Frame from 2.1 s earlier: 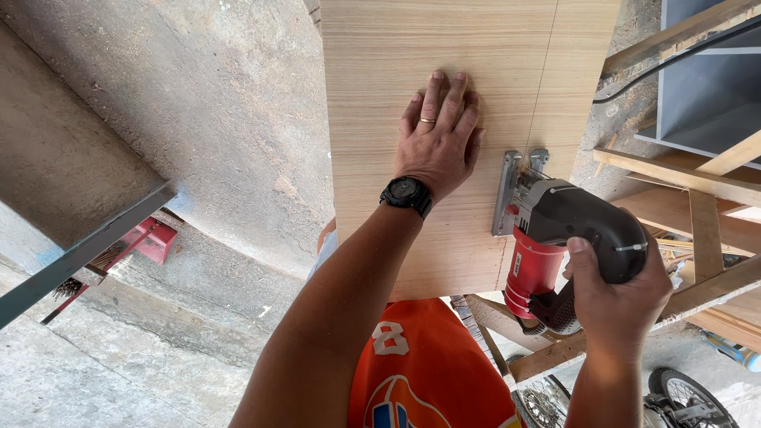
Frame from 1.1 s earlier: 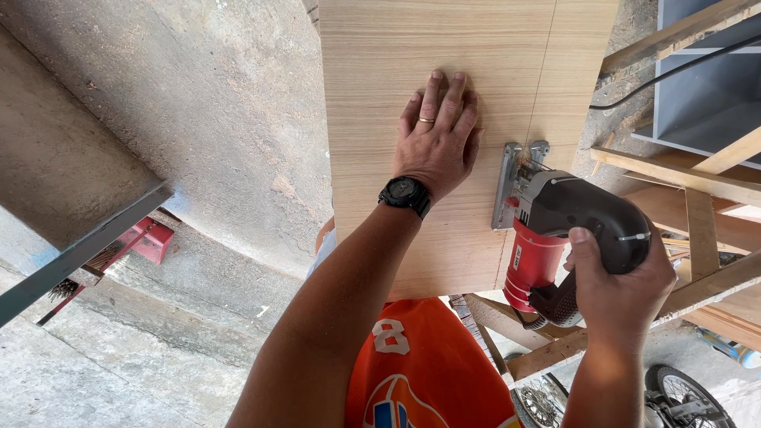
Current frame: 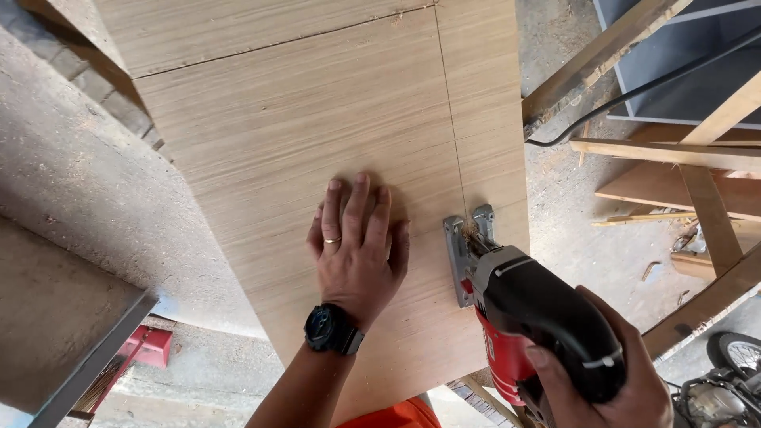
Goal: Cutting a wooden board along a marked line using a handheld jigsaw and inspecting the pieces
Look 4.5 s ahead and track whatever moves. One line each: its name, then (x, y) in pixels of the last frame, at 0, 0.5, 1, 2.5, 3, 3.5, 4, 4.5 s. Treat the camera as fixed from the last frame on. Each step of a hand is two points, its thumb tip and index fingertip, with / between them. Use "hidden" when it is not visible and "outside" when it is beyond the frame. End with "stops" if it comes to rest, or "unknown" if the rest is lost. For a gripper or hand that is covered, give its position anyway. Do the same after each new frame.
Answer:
light wooden board with marked lines: (357, 166) (358, 189) (362, 206) (388, 288) (388, 288) (399, 277) (390, 268) (388, 261)
left hand: (404, 222)/(386, 190) (356, 246)/(348, 218) (269, 276)/(270, 289) (528, 419)/(534, 397) (417, 343)/(420, 325) (407, 301)/(375, 266) stops
right hand: (532, 347)/(580, 298) (535, 352)/(584, 295) (535, 371)/(561, 325) outside outside outside outside/(568, 395) (536, 412)/(568, 389)

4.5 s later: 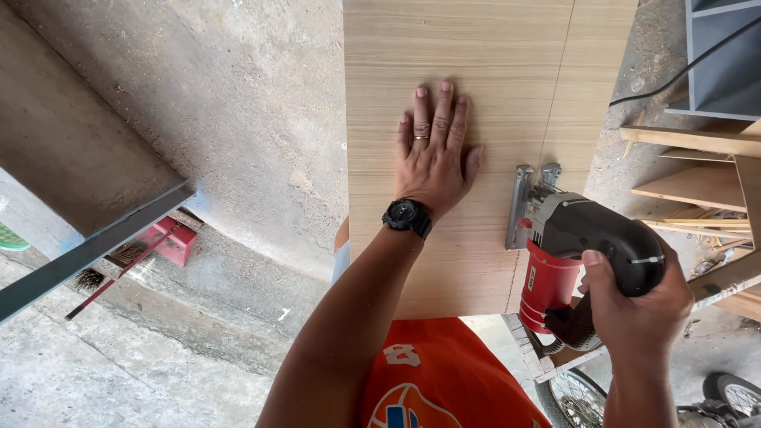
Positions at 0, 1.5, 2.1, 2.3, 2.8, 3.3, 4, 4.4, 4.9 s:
right hand: (593, 254)/(632, 234) (597, 245)/(630, 222) (598, 238)/(628, 218) (598, 235)/(631, 214) (601, 228)/(630, 211) (603, 222)/(630, 204) (605, 212)/(625, 198) (607, 208)/(627, 196) (609, 201)/(626, 195)

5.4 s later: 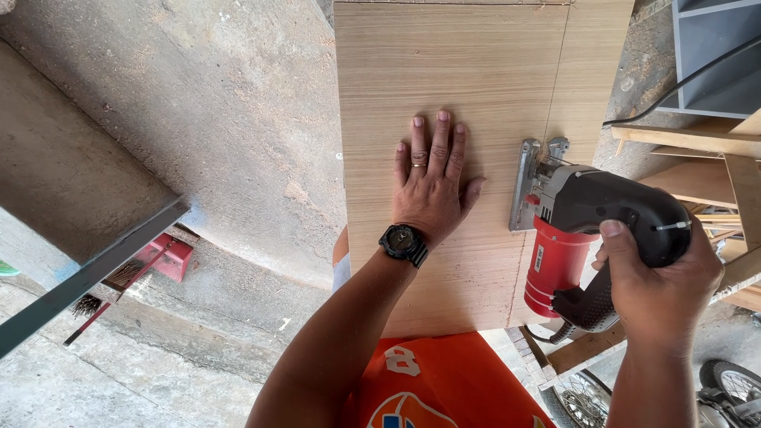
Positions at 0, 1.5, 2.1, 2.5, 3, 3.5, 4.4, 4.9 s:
light wooden board with marked lines: (468, 136) (466, 134) (465, 132) (465, 133) (464, 134) (471, 130) (488, 129) (478, 167)
left hand: (486, 176)/(461, 125) (486, 175)/(461, 125) (485, 174)/(461, 125) (484, 174)/(461, 124) (485, 174)/(461, 123) (493, 169)/(464, 123) (511, 115)/(493, 44) (504, 118)/(498, 49)
right hand: (611, 222)/(628, 215) (618, 202)/(633, 198) (621, 191)/(631, 184) (623, 186)/(634, 178) (625, 185)/(645, 174) (613, 214)/(674, 197) (612, 202)/(678, 170) (634, 186)/(674, 155)

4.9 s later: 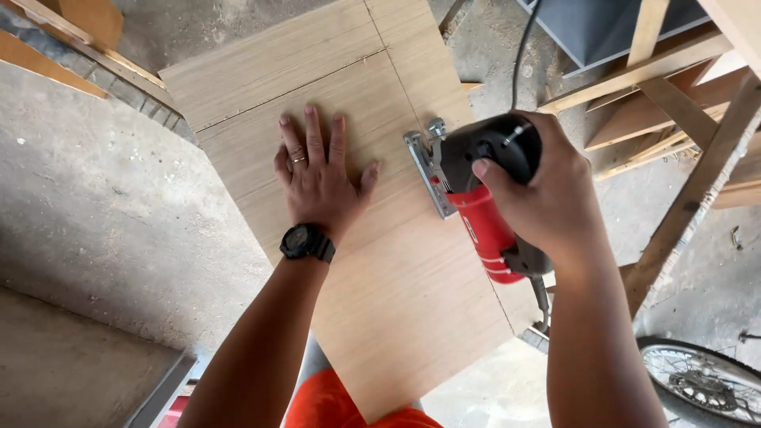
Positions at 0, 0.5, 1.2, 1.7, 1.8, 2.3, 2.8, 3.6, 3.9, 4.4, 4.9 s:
light wooden board with marked lines: (378, 208) (372, 194) (341, 175) (338, 171) (338, 171) (339, 171) (335, 165) stops
left hand: (377, 159)/(336, 112) (317, 139)/(301, 86) (332, 141)/(295, 76) (335, 139)/(296, 75) (335, 141)/(297, 76) (337, 143)/(300, 79) (334, 140)/(298, 78) (335, 138)/(299, 79) (335, 139)/(299, 79) (337, 141)/(302, 80) (251, 194)/(242, 202)
right hand: (485, 165)/(508, 123) (476, 171)/(508, 114) (475, 174)/(509, 125) (476, 168)/(509, 117) (475, 168)/(509, 117) (476, 163)/(507, 113) (472, 159)/(504, 109) (469, 147)/(500, 98) (466, 142)/(497, 93) (465, 136)/(495, 86) (461, 133)/(493, 93)

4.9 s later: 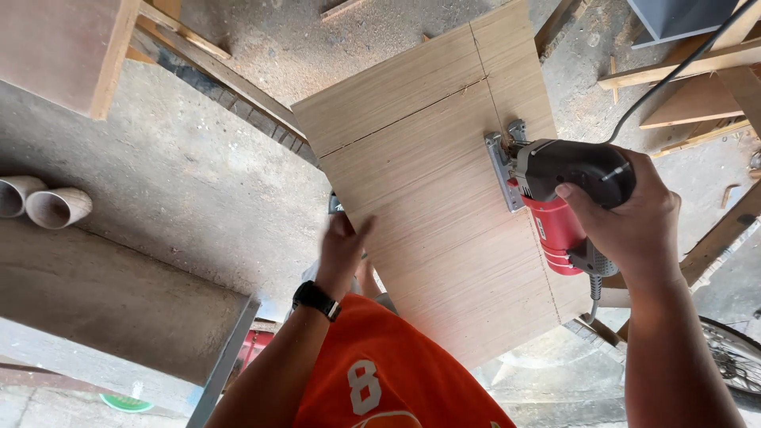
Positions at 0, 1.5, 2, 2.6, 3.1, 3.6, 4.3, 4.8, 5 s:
light wooden board with marked lines: (446, 190) (376, 166) (361, 152) (360, 142) stops
left hand: (373, 216)/(361, 219) (324, 203)/(317, 192) (325, 118)/(279, 78) stops
right hand: (567, 189)/(602, 157) (480, 145)/(516, 99) (487, 150)/(522, 100) (486, 140)/(519, 92) (482, 132)/(511, 87) (478, 126)/(508, 81) (475, 119)/(504, 74) (475, 114)/(503, 71) (474, 112)/(504, 68)

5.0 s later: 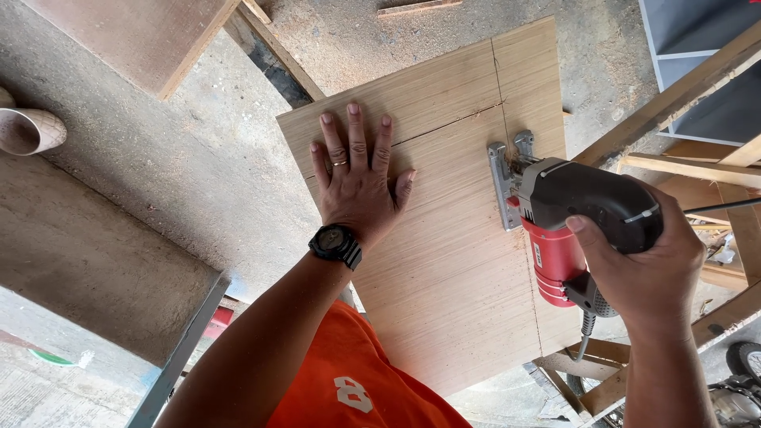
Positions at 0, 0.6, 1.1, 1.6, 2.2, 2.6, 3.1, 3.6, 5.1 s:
right hand: (577, 220)/(623, 191) (578, 211)/(620, 184) (580, 203)/(618, 179) (580, 197)/(624, 170) (579, 189)/(619, 168) (579, 182)/(618, 159) (579, 177)/(619, 158) (578, 170)/(616, 145) (577, 146)/(616, 122)

